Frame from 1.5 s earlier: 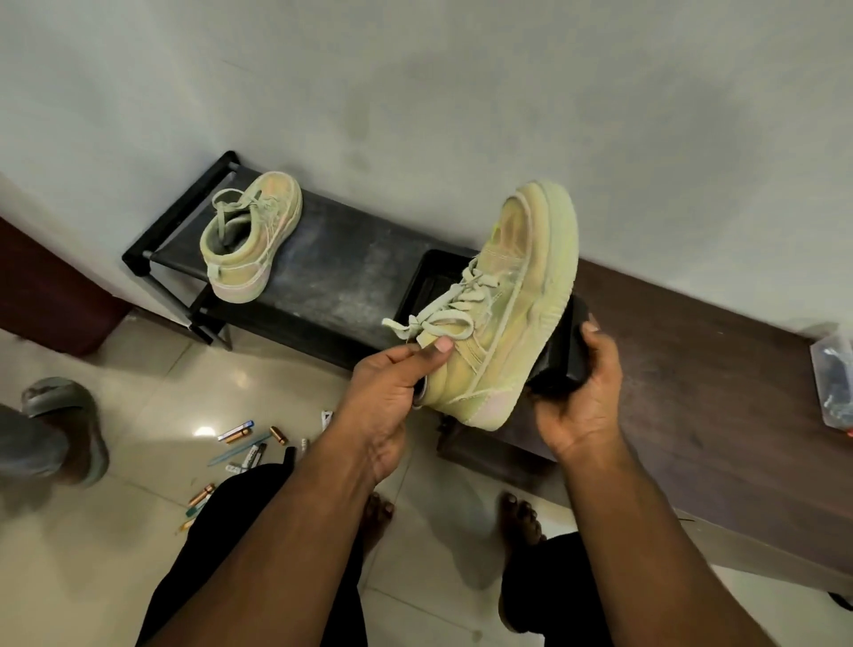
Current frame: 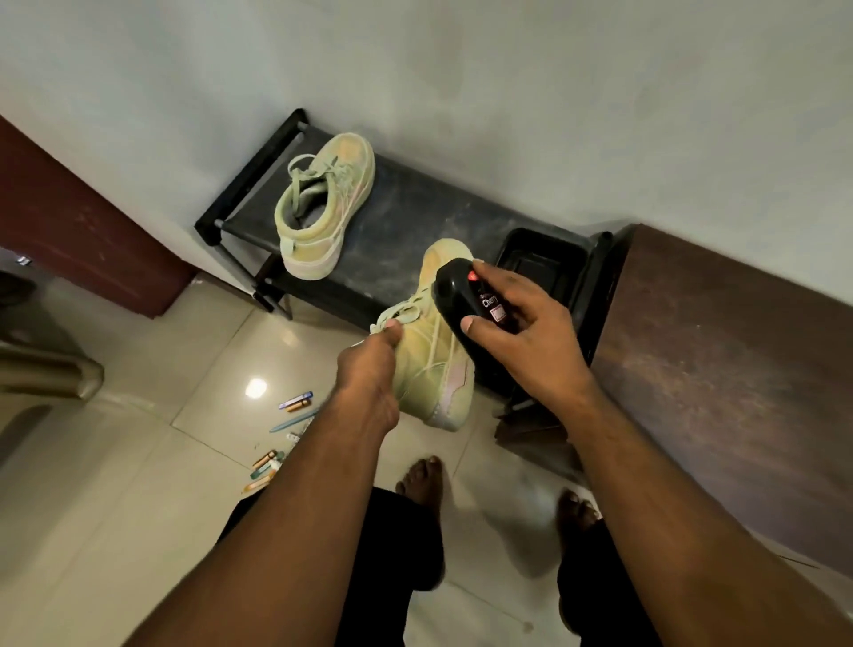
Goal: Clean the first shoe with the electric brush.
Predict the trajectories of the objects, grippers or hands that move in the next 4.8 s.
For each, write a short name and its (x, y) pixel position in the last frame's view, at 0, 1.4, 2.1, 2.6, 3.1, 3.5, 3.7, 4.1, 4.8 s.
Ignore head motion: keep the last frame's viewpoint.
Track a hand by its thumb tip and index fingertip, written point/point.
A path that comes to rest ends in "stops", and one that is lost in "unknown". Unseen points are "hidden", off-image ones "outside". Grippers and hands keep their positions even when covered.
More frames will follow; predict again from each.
pale yellow lace-up sneaker: (433, 340) (462, 322) (435, 299) (426, 284) (439, 277) (423, 264) (426, 267) (424, 262) (430, 272)
black shoe brush with red label: (475, 307) (494, 325) (468, 306) (454, 286) (479, 277) (456, 279) (469, 285) (475, 286) (462, 281)
left hand: (402, 321)/(404, 333) (450, 291)/(438, 303) (420, 277)/(425, 288) (417, 275)/(429, 292) (421, 271)/(435, 286) (413, 267)/(430, 285) (414, 265)/(428, 282) (412, 261)/(425, 279) (415, 268)/(427, 284)
right hand: (462, 322)/(473, 264) (477, 329)/(493, 283) (451, 312)/(468, 270) (435, 293)/(450, 249) (455, 291)/(478, 237) (440, 300)/(459, 242) (448, 300)/(468, 246) (456, 294)/(470, 249) (448, 294)/(465, 251)

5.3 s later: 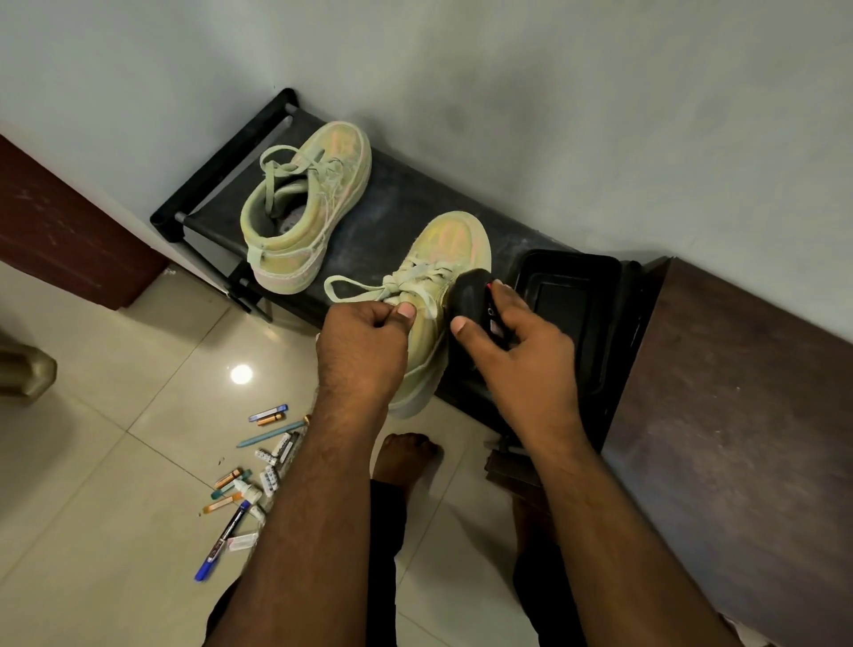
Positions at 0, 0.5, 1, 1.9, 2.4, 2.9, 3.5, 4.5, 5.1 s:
pale yellow lace-up sneaker: (429, 304) (433, 307) (431, 303) (424, 307) (425, 310) (420, 310) (416, 308) (401, 324) (403, 323)
black shoe brush with red label: (480, 316) (484, 310) (484, 343) (468, 350) (486, 326) (487, 333) (488, 304) (456, 322) (463, 319)
left hand: (407, 295)/(420, 315) (419, 300)/(431, 328) (398, 292)/(412, 312) (397, 294)/(406, 305) (396, 291)/(403, 299) (388, 291)/(394, 299) (387, 293)/(390, 300) (359, 291)/(365, 310) (364, 288)/(369, 305)
right hand: (453, 320)/(492, 277) (471, 302)/(510, 268) (479, 332)/(498, 304) (451, 347)/(484, 309) (466, 323)/(504, 282) (464, 332)/(504, 289) (466, 302)/(500, 252) (467, 356)/(435, 288) (477, 348)/(440, 285)

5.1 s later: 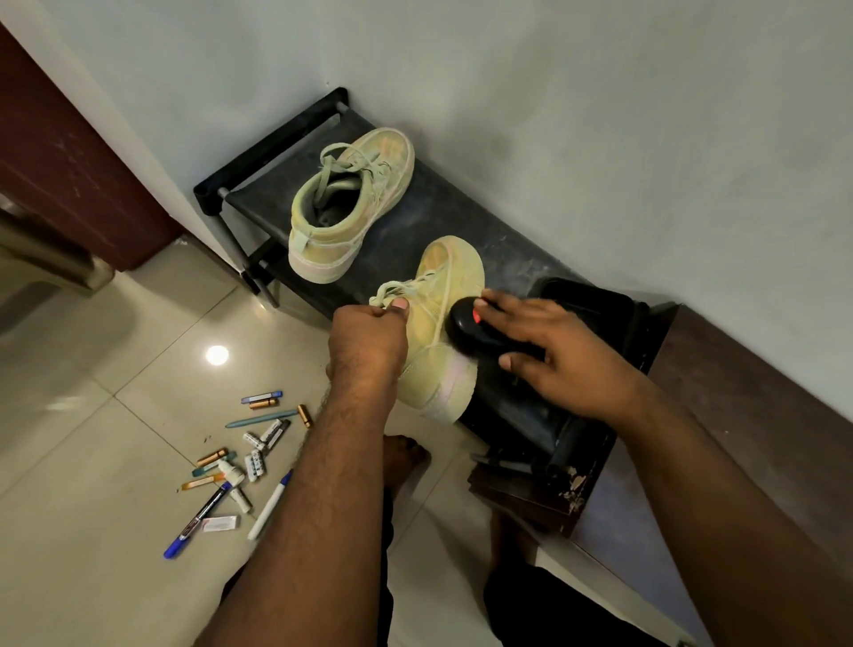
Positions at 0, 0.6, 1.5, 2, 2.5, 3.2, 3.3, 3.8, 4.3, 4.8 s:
pale yellow lace-up sneaker: (432, 328) (430, 327) (424, 320) (425, 319) (433, 326) (453, 267) (452, 271) (452, 299) (458, 306) (461, 303)
black shoe brush with red label: (492, 332) (487, 357) (481, 298) (476, 312) (484, 314) (496, 277) (502, 257) (486, 293) (498, 290) (508, 269)
left hand: (401, 289)/(401, 306) (400, 294)/(399, 305) (391, 293)/(391, 302) (395, 293)/(398, 299) (409, 299)/(405, 308) (450, 275)/(447, 309) (455, 277)/(453, 310) (456, 298)/(456, 327) (455, 301)/(466, 322) (453, 301)/(460, 307)
right hand: (501, 361)/(475, 297) (501, 384)/(468, 321) (480, 321)/(473, 261) (456, 301)/(475, 269) (452, 320)/(504, 272) (477, 261)/(510, 233) (489, 236)/(516, 212) (492, 272)/(508, 244) (495, 282)/(526, 243) (510, 248)/(524, 226)

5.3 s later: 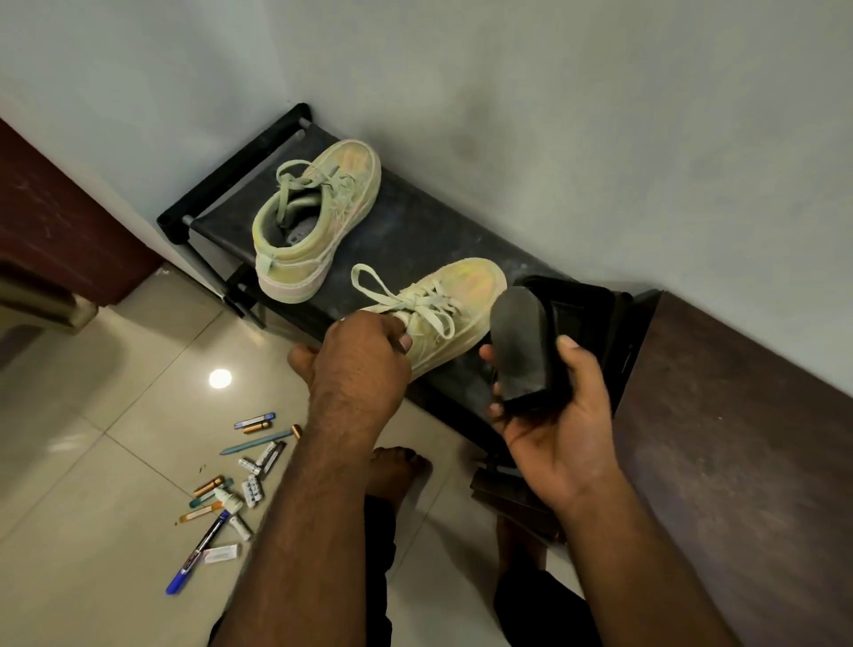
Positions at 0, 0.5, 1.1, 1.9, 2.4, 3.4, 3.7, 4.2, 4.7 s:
pale yellow lace-up sneaker: (424, 320) (426, 321) (410, 350) (384, 353) (392, 357) (406, 351) (404, 354) (396, 344) (372, 350)
black shoe brush with red label: (528, 347) (478, 362) (485, 355) (433, 361) (461, 354) (475, 347) (451, 342) (472, 348) (438, 372)
left hand: (396, 329)/(407, 343) (404, 303)/(406, 334) (381, 298)/(380, 314) (347, 307)/(352, 320) (353, 301)/(356, 317) (374, 299)/(378, 328) (372, 300)/(381, 324) (362, 295)/(367, 320) (316, 289)/(320, 306)
right hand: (550, 342)/(513, 323) (457, 387)/(490, 322) (463, 379)/(495, 317) (410, 386)/(445, 314) (435, 373)/(478, 308) (446, 358)/(493, 305) (426, 354)/(473, 300) (443, 358)/(488, 306) (418, 405)/(446, 329)

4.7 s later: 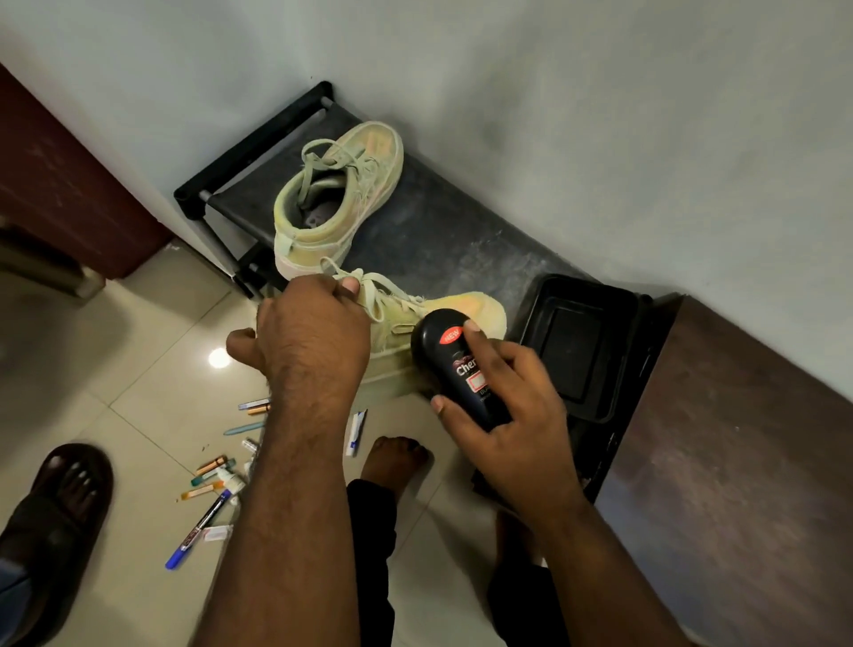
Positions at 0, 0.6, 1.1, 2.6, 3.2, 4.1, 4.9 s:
black shoe brush with red label: (461, 365) (521, 351) (476, 380) (488, 336) (486, 335) (484, 325) (460, 330)
left hand: (338, 273)/(340, 291) (330, 280)/(327, 302) (362, 282)/(345, 307) (377, 292)/(366, 320) (379, 291)/(364, 319) (367, 290)/(360, 311) (371, 296)/(360, 308)
right hand: (439, 397)/(471, 322) (497, 371)/(533, 306) (463, 410)/(477, 333) (466, 359)/(495, 298) (501, 367)/(482, 296) (469, 328)/(495, 267) (438, 353)/(468, 290)

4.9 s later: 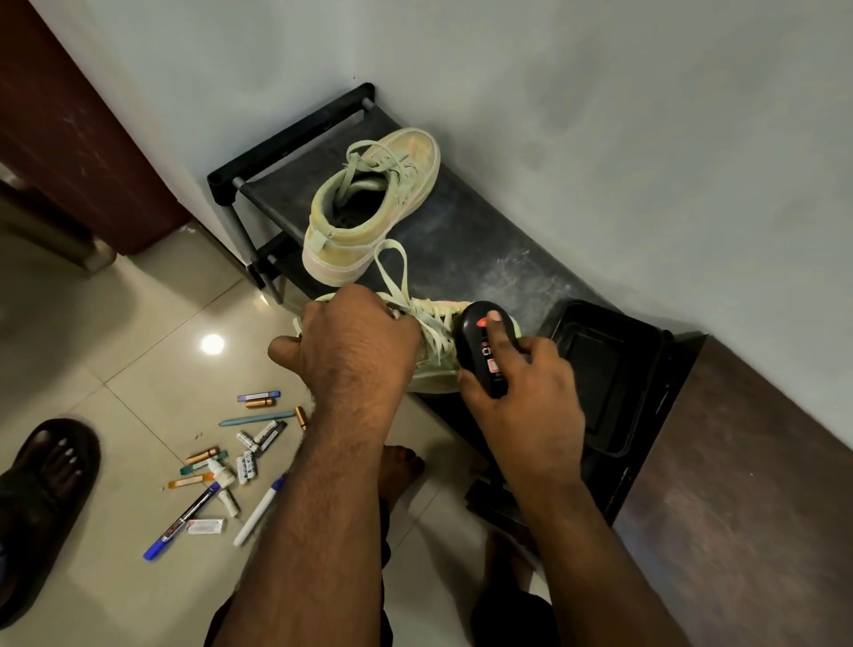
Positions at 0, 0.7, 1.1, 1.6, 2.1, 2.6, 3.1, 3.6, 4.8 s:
pale yellow lace-up sneaker: (416, 344) (419, 344) (418, 342) (417, 341) (420, 340) (418, 340) (417, 338) (423, 336) (431, 333)
black shoe brush with red label: (488, 348) (497, 344) (518, 327) (501, 332) (536, 316) (556, 311) (518, 327) (548, 281) (504, 332)
left hand: (403, 303)/(389, 314) (406, 301)/(392, 315) (406, 301)/(392, 315) (408, 301)/(399, 318) (407, 298)/(393, 313) (405, 298)/(394, 311) (403, 292)/(394, 310) (403, 294)/(396, 320) (422, 295)/(410, 316)
right hand: (463, 369)/(499, 308) (476, 371)/(494, 309) (497, 354)/(511, 295) (493, 358)/(489, 299) (519, 344)/(528, 283) (539, 338)/(553, 277) (497, 365)/(525, 285) (529, 252)/(571, 235) (486, 313)/(540, 280)

